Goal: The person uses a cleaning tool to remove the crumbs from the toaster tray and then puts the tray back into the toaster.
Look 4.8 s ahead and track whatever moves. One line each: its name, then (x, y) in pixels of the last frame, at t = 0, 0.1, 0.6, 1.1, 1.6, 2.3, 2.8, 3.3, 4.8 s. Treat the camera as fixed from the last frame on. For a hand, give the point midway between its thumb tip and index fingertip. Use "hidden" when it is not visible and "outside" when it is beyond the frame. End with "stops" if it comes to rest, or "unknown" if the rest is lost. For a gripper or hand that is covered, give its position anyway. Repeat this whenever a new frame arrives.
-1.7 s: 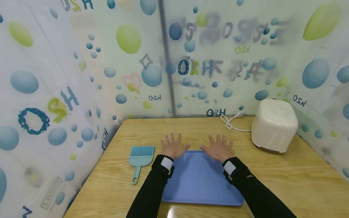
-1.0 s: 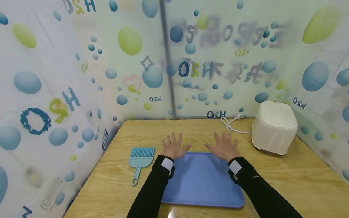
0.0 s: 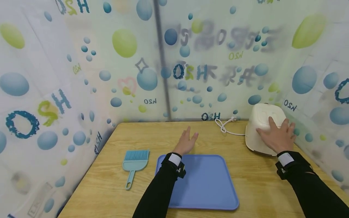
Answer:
white toaster: (266, 128) (266, 128) (263, 129) (253, 130) stops
left hand: (197, 130) (198, 131) (207, 132) (223, 130) (233, 138) (240, 147) (239, 149) (239, 150) (235, 152)
right hand: (269, 122) (270, 122) (265, 126) (255, 129) (252, 131) (252, 131) (252, 131) (252, 132) (260, 137)

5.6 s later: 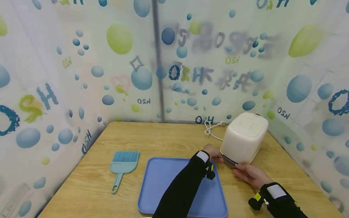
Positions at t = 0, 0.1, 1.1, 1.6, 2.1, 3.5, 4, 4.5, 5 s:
metal crumb tray: (230, 162) (230, 162) (227, 164) (226, 165) (225, 167) (221, 170) (218, 171) (210, 158) (199, 145)
right hand: (240, 166) (240, 166) (234, 169) (233, 171) (229, 176) (222, 183) (218, 186) (215, 172) (208, 157)

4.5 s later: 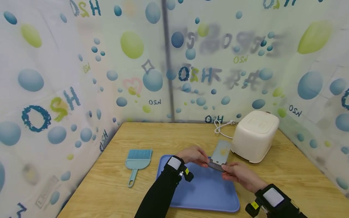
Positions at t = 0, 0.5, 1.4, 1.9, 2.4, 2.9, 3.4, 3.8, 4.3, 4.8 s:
metal crumb tray: (220, 155) (209, 142) (195, 134) (195, 134) (196, 134) (199, 134) (202, 140) (202, 141) (204, 143) (204, 144)
left hand: (214, 162) (205, 150) (193, 144) (197, 143) (201, 144) (199, 146) (174, 148) (149, 154) (136, 162) (139, 166)
right hand: (226, 168) (218, 153) (206, 144) (206, 141) (209, 140) (218, 137) (224, 137) stops

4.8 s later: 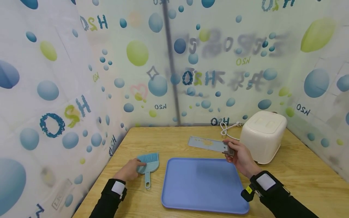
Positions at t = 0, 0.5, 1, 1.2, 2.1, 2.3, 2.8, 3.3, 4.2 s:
metal crumb tray: (210, 145) (211, 146) (211, 147) (212, 148) (211, 149) (210, 150) (209, 152) (207, 156) (213, 158)
light blue hand brush: (148, 167) (151, 165) (151, 163) (151, 160) (153, 143) (153, 142) (161, 135) (173, 133) (196, 142)
left hand: (147, 170) (153, 171) (154, 168) (152, 166) (152, 148) (153, 146) (162, 136) (175, 133) (199, 140)
right hand: (231, 140) (232, 141) (232, 142) (232, 143) (230, 143) (230, 144) (228, 146) (227, 149) (226, 151)

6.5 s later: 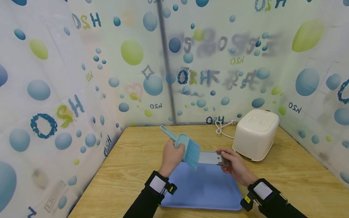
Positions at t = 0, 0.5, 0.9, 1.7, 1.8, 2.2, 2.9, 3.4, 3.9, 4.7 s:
metal crumb tray: (206, 158) (206, 158) (207, 158) (210, 158) (210, 158) (210, 158) (206, 158) (216, 160) (215, 160) (210, 159)
light blue hand brush: (184, 147) (180, 147) (177, 148) (174, 148) (174, 147) (172, 145) (187, 139) (197, 143) (196, 146) (191, 146)
left hand: (186, 144) (181, 144) (178, 145) (176, 145) (176, 145) (175, 141) (189, 137) (199, 140) (198, 143) (193, 143)

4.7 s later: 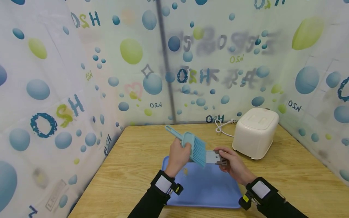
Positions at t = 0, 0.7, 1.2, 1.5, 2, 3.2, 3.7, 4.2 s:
light blue hand brush: (191, 145) (186, 144) (182, 144) (180, 145) (176, 146) (170, 147) (169, 147) (170, 143)
left hand: (193, 142) (188, 142) (184, 142) (182, 143) (178, 143) (172, 144) (171, 145) (172, 141)

